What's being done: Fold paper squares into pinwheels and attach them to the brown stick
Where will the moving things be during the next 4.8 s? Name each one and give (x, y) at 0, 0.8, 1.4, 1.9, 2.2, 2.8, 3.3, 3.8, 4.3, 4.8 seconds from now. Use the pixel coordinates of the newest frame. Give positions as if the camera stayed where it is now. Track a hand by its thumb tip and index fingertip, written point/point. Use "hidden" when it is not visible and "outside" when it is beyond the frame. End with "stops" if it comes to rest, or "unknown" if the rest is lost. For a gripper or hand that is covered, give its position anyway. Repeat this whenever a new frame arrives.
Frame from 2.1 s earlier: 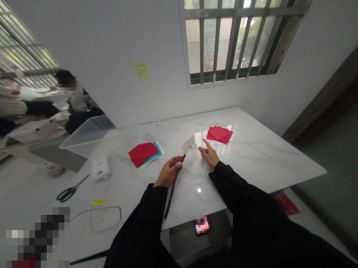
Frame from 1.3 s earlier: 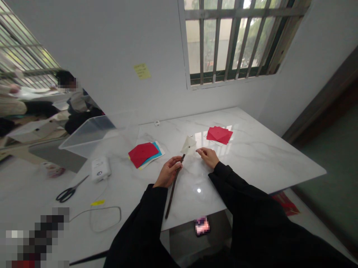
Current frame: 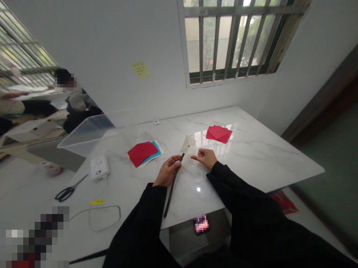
right hand: (191, 156)/(201, 159) (196, 149)/(198, 158) (199, 149)/(200, 142) (201, 153)/(198, 146) (200, 156)/(198, 160) (200, 157)/(198, 161) (202, 154)/(201, 141) (202, 153)/(198, 146) (201, 153)/(198, 155) (201, 154)/(199, 158)

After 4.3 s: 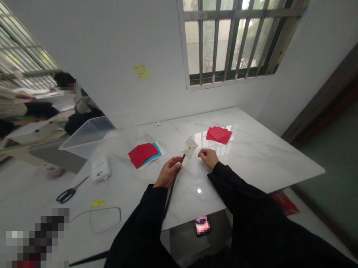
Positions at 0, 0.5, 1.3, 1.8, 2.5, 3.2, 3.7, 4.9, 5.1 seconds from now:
cream paper pinwheel sheet: (190, 147) (189, 147) (189, 147) (189, 148) (190, 147) (187, 147) (170, 141) (167, 155) (170, 156)
brown stick: (172, 187) (172, 187) (172, 186) (172, 186) (172, 187) (171, 187) (179, 182) (174, 190) (169, 195)
small metal pin: (190, 148) (190, 148) (189, 147) (189, 148) (190, 148) (187, 147) (170, 141) (167, 155) (169, 156)
left hand: (183, 164)/(182, 159) (183, 164)/(181, 159) (182, 164)/(181, 159) (182, 164)/(181, 159) (183, 165)/(182, 159) (180, 163)/(179, 157) (173, 160)/(170, 152) (168, 157)/(167, 152) (169, 157)/(170, 150)
right hand: (201, 154)/(199, 156) (202, 155)/(199, 159) (201, 155)/(197, 152) (199, 158)/(194, 158) (200, 156)/(198, 159) (199, 158)/(197, 161) (194, 158)/(193, 160) (173, 163)/(174, 166) (175, 156)/(175, 159)

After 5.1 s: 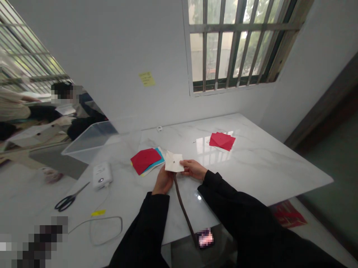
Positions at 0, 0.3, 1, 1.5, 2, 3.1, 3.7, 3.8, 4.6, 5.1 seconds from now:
cream paper pinwheel sheet: (174, 162) (177, 165) (179, 164) (186, 159) (189, 157) (188, 157) (185, 162) stops
brown stick: (182, 206) (177, 214) (168, 215) (157, 211) (142, 207) stops
small metal pin: (173, 162) (176, 165) (179, 163) (186, 158) (188, 156) (188, 157) (185, 162) stops
left hand: (174, 163)/(174, 156) (177, 165)/(178, 160) (179, 165)/(180, 162) (164, 167)/(162, 163) (179, 159)/(175, 158) (181, 160)/(177, 159) (183, 161)/(183, 160) (183, 161)/(184, 161) (184, 162)/(184, 161) (185, 163)/(186, 163)
right hand: (179, 162)/(179, 165) (180, 165)/(182, 167) (183, 164)/(187, 168) (191, 160)/(195, 163) (193, 157)/(196, 161) (193, 158)/(196, 161) (191, 160)/(192, 155) (192, 160)/(193, 153) (188, 166)/(187, 163) (188, 165)/(188, 164)

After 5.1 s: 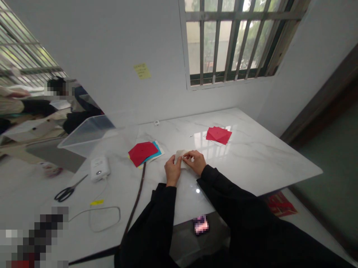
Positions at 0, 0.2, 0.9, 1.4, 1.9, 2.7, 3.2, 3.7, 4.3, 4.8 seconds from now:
cream paper pinwheel sheet: (182, 159) (182, 159) (184, 159) (183, 159) (171, 155) (178, 157) (182, 158) (184, 154) stops
small metal pin: (183, 157) (185, 157) hidden hidden hidden hidden (191, 146) stops
left hand: (181, 156)/(182, 157) (180, 156)/(181, 158) (182, 157)/(182, 157) (181, 156)/(181, 158) (164, 155)/(168, 155) unknown
right hand: (184, 159)/(184, 157) (186, 157)/(185, 156) (190, 156)/(189, 155) (189, 156)/(188, 156) (200, 148)/(198, 148) (192, 145)/(188, 144) (184, 157)/(185, 157) (187, 152)/(186, 152) (185, 154)/(189, 146) (190, 154)/(198, 138)

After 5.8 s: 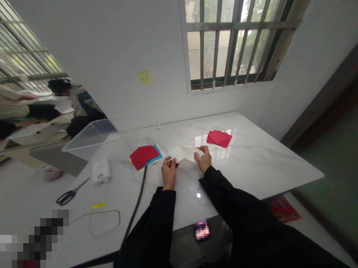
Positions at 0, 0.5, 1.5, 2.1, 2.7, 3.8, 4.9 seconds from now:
cream paper pinwheel sheet: (184, 155) (186, 155) (187, 158) (185, 163) (145, 142) (147, 149) (144, 155)
right hand: (196, 153)/(199, 149) (197, 153)/(195, 153) (198, 150)/(196, 146) (192, 154)/(192, 147) (189, 159)/(187, 156) (190, 158)/(188, 157) (220, 135)/(218, 132)

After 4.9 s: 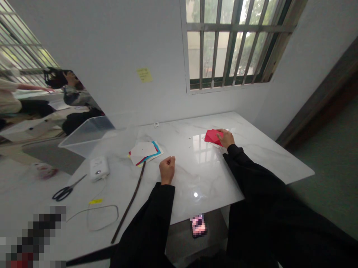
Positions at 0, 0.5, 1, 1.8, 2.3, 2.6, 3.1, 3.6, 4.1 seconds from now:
red paper square: (215, 136) (217, 136) (217, 135) (191, 138) (185, 150) (181, 152) (181, 153) (179, 154) (180, 157)
left hand: (174, 157)/(170, 166) (173, 157)/(169, 166) (170, 156)/(167, 166) (173, 156)/(171, 164) (171, 155)/(174, 153) (173, 156)/(171, 150) (174, 156)/(172, 150) (175, 157)/(174, 153) (178, 159)/(176, 155)
right hand: (217, 134)/(216, 131) (216, 142)/(216, 139) (213, 142)/(214, 140) (201, 134)/(201, 133) (190, 154)/(192, 151) (188, 157)/(189, 153) (189, 158)/(189, 154) (193, 151)/(190, 155) (190, 153)/(189, 158)

